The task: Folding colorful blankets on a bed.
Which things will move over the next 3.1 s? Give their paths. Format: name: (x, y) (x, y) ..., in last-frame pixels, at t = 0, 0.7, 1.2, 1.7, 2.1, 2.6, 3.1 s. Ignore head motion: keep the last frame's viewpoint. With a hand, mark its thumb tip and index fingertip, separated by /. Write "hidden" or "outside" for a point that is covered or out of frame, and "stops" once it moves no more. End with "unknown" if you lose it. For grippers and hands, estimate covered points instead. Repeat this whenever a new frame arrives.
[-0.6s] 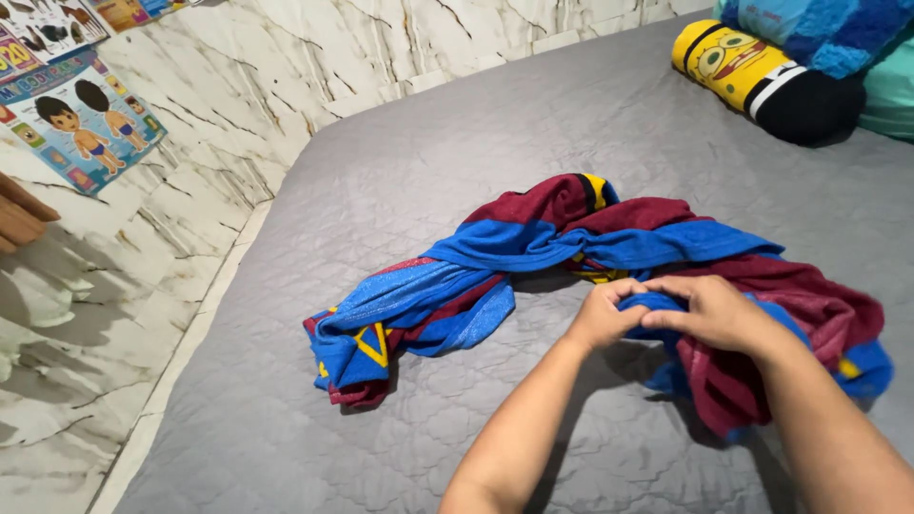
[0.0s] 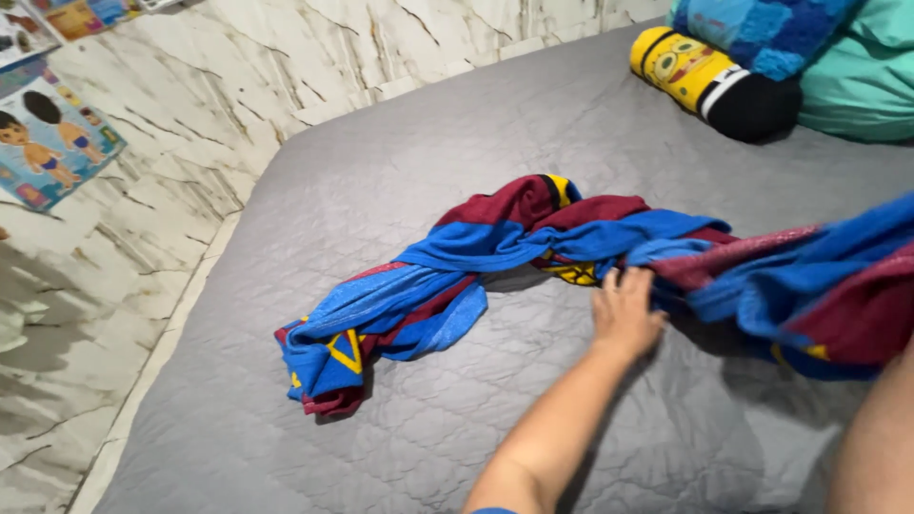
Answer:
blue, maroon and yellow blanket: (586, 240) (554, 244) (554, 364) (551, 291) (568, 287) (583, 299) (546, 331)
left hand: (664, 315)/(648, 270) (409, 309)/(401, 293) (216, 263)/(230, 273) (418, 293)/(388, 277) (520, 352)/(515, 308) (410, 270)/(440, 275) (424, 321)/(397, 304)
right hand: (828, 223)/(839, 214) (703, 286)/(701, 267) unknown

